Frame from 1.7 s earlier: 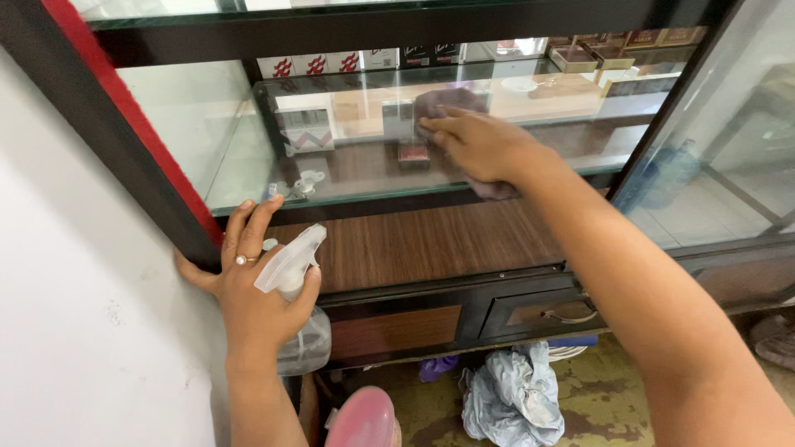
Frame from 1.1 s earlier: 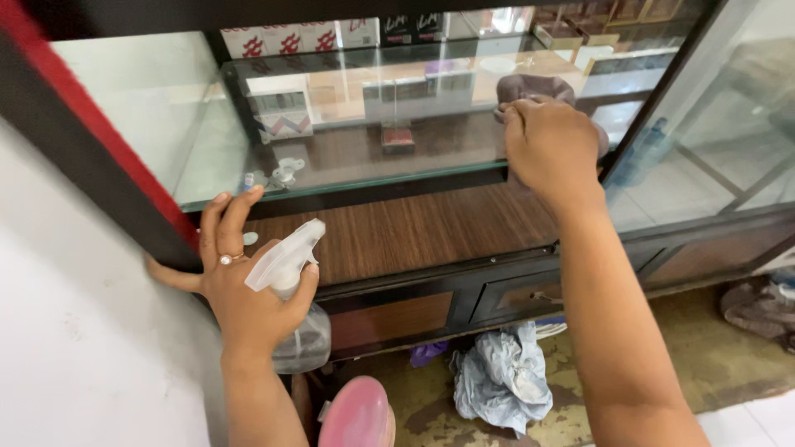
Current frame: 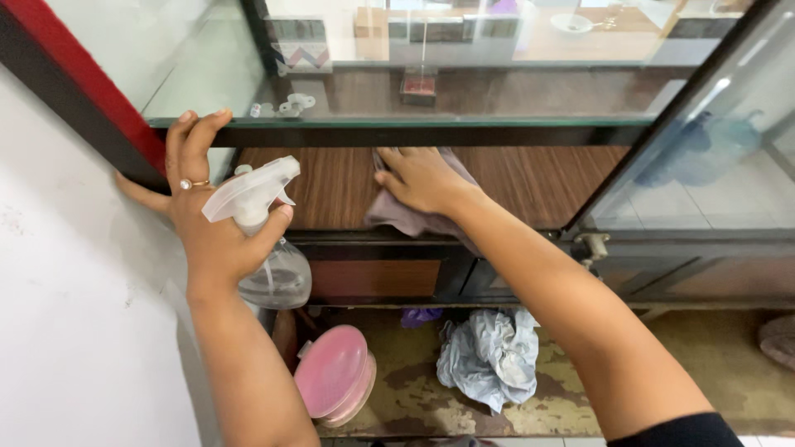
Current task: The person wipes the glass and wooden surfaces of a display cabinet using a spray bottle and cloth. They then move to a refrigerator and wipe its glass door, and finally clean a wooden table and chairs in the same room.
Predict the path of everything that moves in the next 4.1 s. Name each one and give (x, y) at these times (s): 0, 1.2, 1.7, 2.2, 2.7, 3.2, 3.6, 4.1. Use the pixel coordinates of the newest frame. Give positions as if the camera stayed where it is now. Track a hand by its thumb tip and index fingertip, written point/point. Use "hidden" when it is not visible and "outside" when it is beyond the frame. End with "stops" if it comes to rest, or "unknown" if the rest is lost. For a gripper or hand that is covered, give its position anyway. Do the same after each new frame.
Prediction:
clear spray bottle: (265, 248) (262, 227) (294, 303) (433, 335) (422, 327) stops
mauve cleaning cloth: (416, 202) (470, 208) (509, 220) (537, 201) (538, 199) (527, 191) (422, 256) (422, 26)
left hand: (289, 204)/(278, 194) (296, 196)/(289, 172) (312, 286)/(306, 271) (446, 333)/(444, 328) (435, 320)/(431, 314) (413, 357)/(412, 359) (445, 268)/(447, 266) (442, 51)/(412, 15)
right hand: (378, 179)/(378, 147) (461, 237)/(436, 216) (494, 244)/(473, 215) (515, 224)/(494, 199) (516, 224)/(498, 203) (516, 216)/(498, 194) (505, 283)/(470, 208) (507, 231)/(507, 207)

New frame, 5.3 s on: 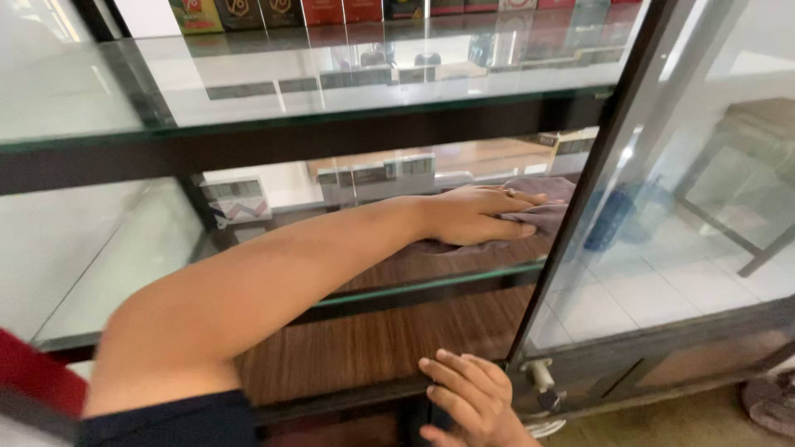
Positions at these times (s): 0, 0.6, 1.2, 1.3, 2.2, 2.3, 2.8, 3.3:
mauve cleaning cloth: (528, 209) (393, 266) (533, 239) (531, 238) (333, 165) (337, 160) (447, 194) (343, 212)
left hand: (524, 236)/(545, 205) (380, 292)/(408, 254) (553, 231)/(576, 196) (589, 215)/(607, 181) (332, 168)/(325, 162) (335, 154)/(330, 148) (443, 195)/(446, 183) (335, 220)/(338, 201)
right hand: (423, 419)/(439, 387) (442, 410)/(453, 378) (458, 412)/(475, 380) (463, 390)/(474, 383) (462, 365)/(473, 347) (454, 357)/(467, 340) (445, 330)/(458, 317) (460, 332)/(464, 325)

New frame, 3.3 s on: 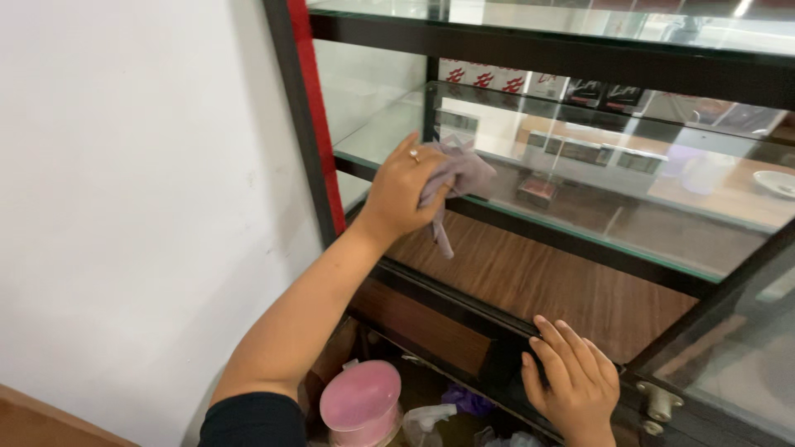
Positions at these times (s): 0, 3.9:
mauve cleaning cloth: (455, 176) outside
left hand: (444, 183)/(453, 164) outside
right hand: (530, 344)/(537, 338) (549, 331)/(556, 325)

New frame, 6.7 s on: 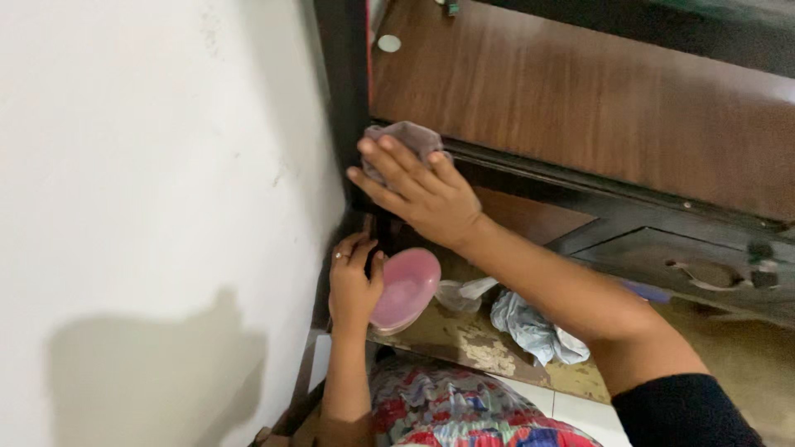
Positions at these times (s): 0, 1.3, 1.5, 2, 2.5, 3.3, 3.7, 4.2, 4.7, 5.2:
mauve cleaning cloth: (405, 147) (421, 236) (417, 264) (560, 284) (543, 306) (648, 380) (661, 397) outside outside (775, 406)
dark drawer with metal handle: (696, 271) (696, 271) (696, 271) (696, 271) (696, 271) (721, 340) (734, 356) (770, 369) stops
left hand: (378, 253)/(374, 240) (374, 298)/(368, 283) (347, 306)/(342, 293) (339, 308)/(333, 293) (314, 319)/(309, 317) (597, 313)/(604, 286) (612, 347)/(601, 289) (627, 344)/(596, 249) (631, 346)/(598, 247) (636, 347)/(606, 250)
right hand: (391, 186)/(360, 167) (399, 262)/(384, 241) (399, 290)/(379, 267) (546, 306)/(535, 300) (549, 343)/(539, 332) (654, 379)/(667, 347) (665, 396)/(676, 372) (780, 427)/outside (722, 385)/(784, 391) (753, 388)/(768, 402)

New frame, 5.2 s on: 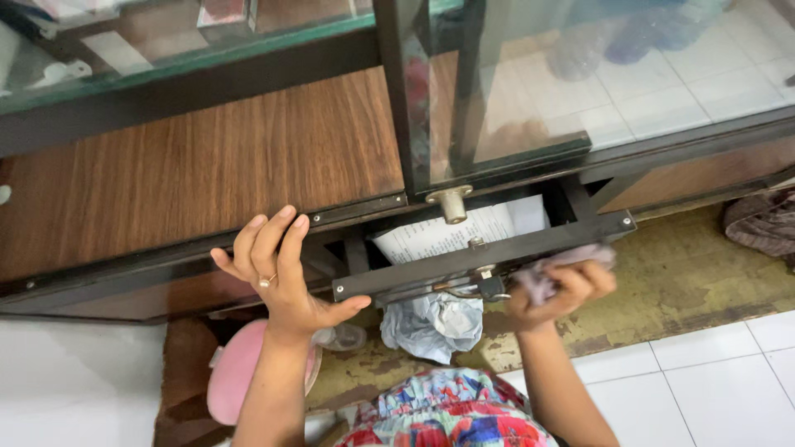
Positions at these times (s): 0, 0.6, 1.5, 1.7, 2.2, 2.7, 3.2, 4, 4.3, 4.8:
mauve cleaning cloth: (559, 271) (515, 232) (530, 196) (472, 228) (477, 224) (487, 209) (519, 191) (473, 240) (467, 241) (474, 242)
dark drawer with metal handle: (478, 263) (440, 227) (449, 218) stops
sliding glass door with metal lock: (590, 81) (590, 81) (590, 81) (590, 81) (590, 81) (590, 81) (590, 81) outside outside outside
left hand: (370, 298)/(302, 219) (336, 249)/(272, 218) (329, 244)/(268, 227) (331, 245)/(268, 229) (327, 256)/(264, 241) (329, 266)/(270, 249) (322, 258)/(265, 243) (356, 122)/(328, 99) (343, 94)/(320, 90) (145, 134)/(110, 116)
right hand: (539, 263)/(552, 270) (518, 225)/(534, 217) (503, 197)/(534, 192) (465, 222)/(482, 215) (460, 231)/(476, 220) (478, 224)/(472, 207) (519, 206)/(526, 206) (482, 228)/(478, 215) (482, 225)/(478, 224) (490, 219)/(485, 217)

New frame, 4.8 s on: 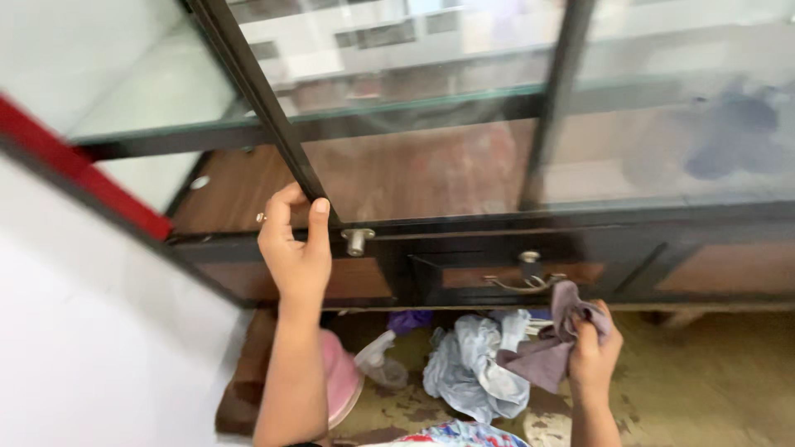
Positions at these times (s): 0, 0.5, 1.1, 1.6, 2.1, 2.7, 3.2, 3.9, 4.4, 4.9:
mauve cleaning cloth: (556, 338) (568, 295) (598, 303) (606, 329) (650, 221) (491, 271) (648, 231) outside (432, 116) outside
sliding glass door with metal lock: (484, 112) (338, 73) (307, 69) outside stops
left hand: (325, 200)/(308, 184) (311, 176)/(266, 148) (298, 157)/(260, 130) (264, 160)/(216, 127) (260, 242)/(219, 221) (345, 313)/(333, 298) (368, 306)/(362, 289) (369, 281)/(367, 262) (365, 236)/(354, 198) (375, 219)/(352, 175)
right hand: (578, 319)/(573, 315) (594, 273)/(586, 267) (622, 274)/(622, 264) (637, 316)/(640, 303) (647, 221)/(690, 203) (504, 281)/(518, 259) (639, 235)/(677, 193) outside (434, 133)/(404, 117) outside

